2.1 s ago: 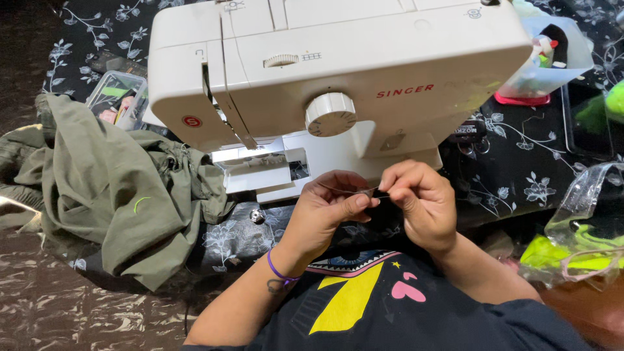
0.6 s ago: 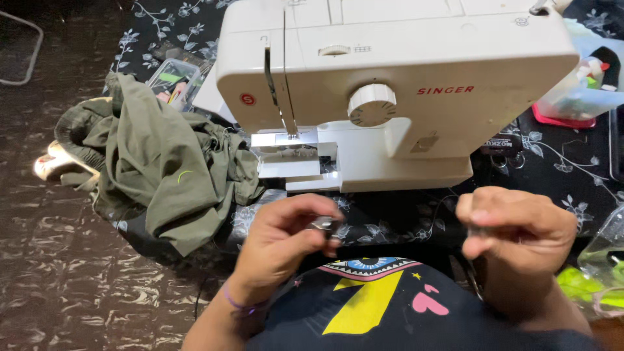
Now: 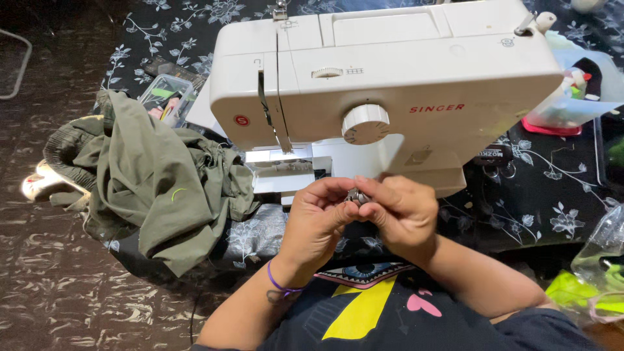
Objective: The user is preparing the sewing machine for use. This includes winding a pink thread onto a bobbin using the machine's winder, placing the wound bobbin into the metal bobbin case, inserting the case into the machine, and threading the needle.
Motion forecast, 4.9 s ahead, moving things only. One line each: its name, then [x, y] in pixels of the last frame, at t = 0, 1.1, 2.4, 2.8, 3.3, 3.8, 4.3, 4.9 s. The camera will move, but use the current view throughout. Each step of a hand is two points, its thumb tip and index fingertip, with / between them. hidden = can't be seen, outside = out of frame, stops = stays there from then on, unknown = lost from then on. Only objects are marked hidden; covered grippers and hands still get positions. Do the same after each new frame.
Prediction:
metal bobbin case: [355, 197] [327, 226] [332, 232] [331, 228] [338, 235] [335, 222] stops
left hand: [357, 204]/[355, 185] [336, 228]/[328, 222] [336, 245]/[327, 222] [334, 239]/[325, 219] [342, 242]/[347, 225] [334, 226]/[335, 209] [340, 235]/[333, 210] [335, 229]/[332, 210]
right hand: [363, 208]/[358, 184] [342, 228]/[338, 233] [373, 253]/[374, 263] [364, 250]/[368, 262] [398, 217]/[395, 230] [380, 209]/[379, 220] [354, 220]/[344, 220] [356, 237]/[341, 229]

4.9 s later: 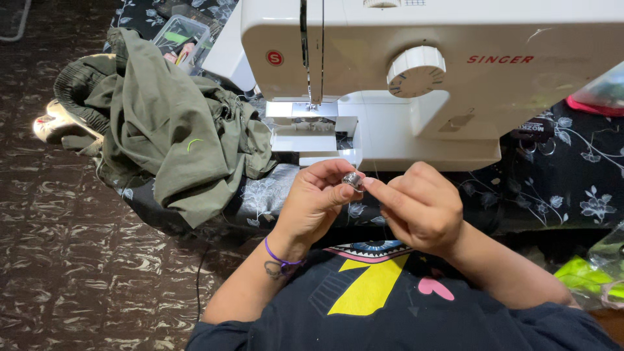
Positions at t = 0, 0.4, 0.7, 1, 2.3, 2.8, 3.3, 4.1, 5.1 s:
right hand: [382, 194]/[366, 184] [379, 202]/[367, 199] [390, 209]/[374, 206] [390, 203]/[376, 200] [405, 195]/[390, 197] [400, 228]/[384, 227] [386, 197]/[380, 169] [389, 199]/[364, 191] [399, 211]/[383, 214]

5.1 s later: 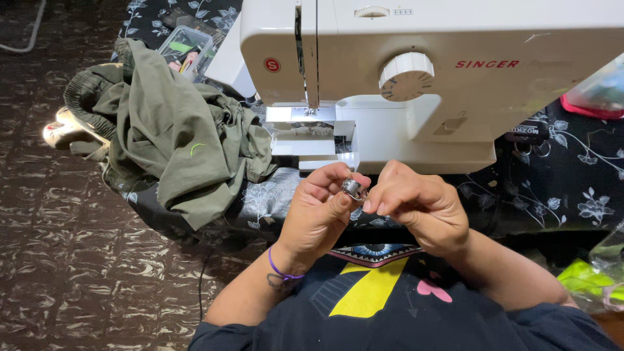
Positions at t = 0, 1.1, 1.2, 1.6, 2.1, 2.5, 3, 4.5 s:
metal bobbin case: [353, 189] [353, 187] [352, 187] [356, 189] [323, 169] [325, 177] [316, 170] hidden
left hand: [351, 195]/[349, 175] [354, 192]/[347, 175] [354, 191]/[347, 174] [358, 188]/[359, 185] [323, 174]/[315, 164] [322, 181]/[315, 170] [314, 175]/[308, 174] [307, 126]/[304, 132]
right hand: [395, 215]/[380, 217] [408, 201]/[399, 208] [409, 196]/[402, 203] [402, 204]/[392, 209] [416, 227]/[413, 233] [325, 185]/[324, 170] [323, 175]/[323, 164] [352, 190]/[345, 179]

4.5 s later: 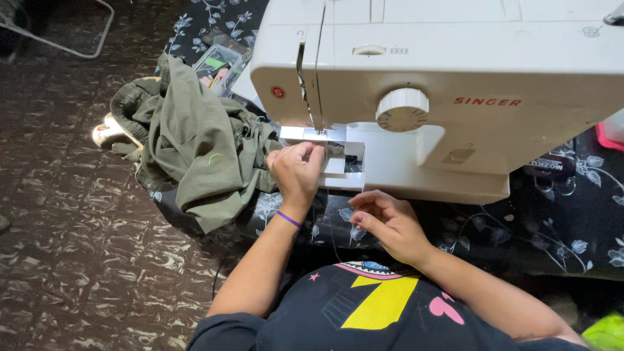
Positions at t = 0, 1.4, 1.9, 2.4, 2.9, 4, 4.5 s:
thin needle thread: hidden hidden hidden [288, 97] [282, 78] [314, 194] [324, 181]
left hand: [321, 148]/[317, 154] [320, 156]/[325, 180] [301, 131]/[308, 153] [271, 55]/[303, 67] [236, 6]/[273, 29] [306, 225]/[313, 206] [304, 178]/[318, 179]
right hand: [357, 215]/[352, 203] [546, 167]/[556, 155] outside [593, 83]/[616, 44] outside [332, 188]/[318, 178] [329, 190]/[329, 182]

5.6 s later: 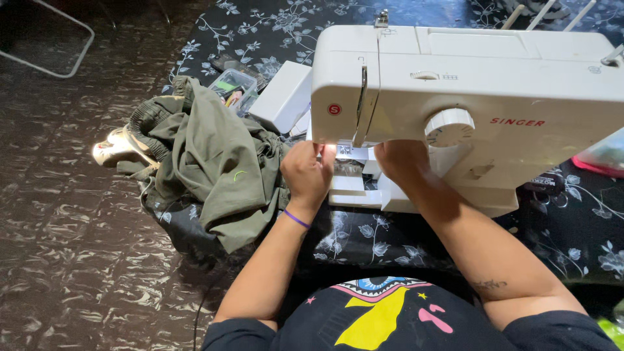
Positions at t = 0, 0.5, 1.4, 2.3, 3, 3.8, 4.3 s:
thin needle thread: [346, 149] [344, 165] [338, 198] [353, 210] [360, 224] [368, 225] [408, 222]
left hand: [329, 145]/[321, 161] [340, 172]/[336, 174] [334, 223]/[333, 223] [355, 243]/[358, 240] [355, 228]/[359, 223] [389, 249]/[384, 196] [404, 232]/[408, 225]
right hand: [382, 145]/[389, 158] [351, 158]/[359, 162] [408, 230]/[401, 221] [394, 240]/[383, 229] [367, 232]/[365, 227] [378, 235]/[373, 233] [425, 228]/[418, 226]

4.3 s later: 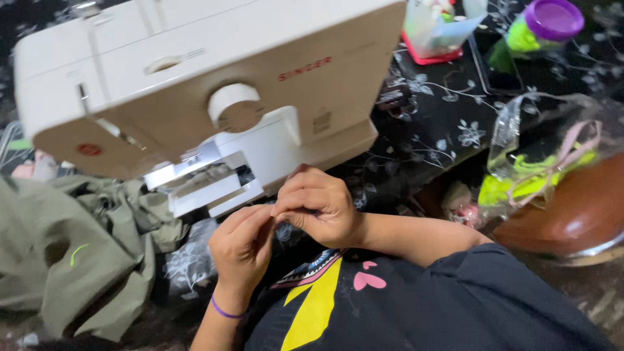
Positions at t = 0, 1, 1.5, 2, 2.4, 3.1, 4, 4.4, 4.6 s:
metal scissors: [400, 111] [444, 118] [327, 219] [439, 231] [391, 169] [367, 164] [414, 191] [329, 230] [314, 225]
black plastic scissors package: [393, 96] [447, 84] [271, 203] [280, 194] [297, 184] [300, 174] [435, 115] stops
thin needle thread: [271, 210] hidden hidden hidden hidden hidden hidden [213, 215] [216, 237]
left hand: [279, 217]/[280, 208] [271, 211]/[274, 205] [248, 224]/[262, 221] [254, 203]/[262, 209] [271, 193]/[278, 198] [281, 190]/[289, 189] [253, 244]/[253, 234] [247, 262]/[249, 253] [237, 264]/[239, 256]
right hand: [280, 214]/[276, 212] [445, 114]/[460, 95] [337, 210]/[328, 200] [450, 257]/[439, 241] [371, 232]/[373, 214] [358, 187]/[347, 174] [416, 198]/[400, 211] [357, 250]/[320, 238] [362, 237]/[328, 230]

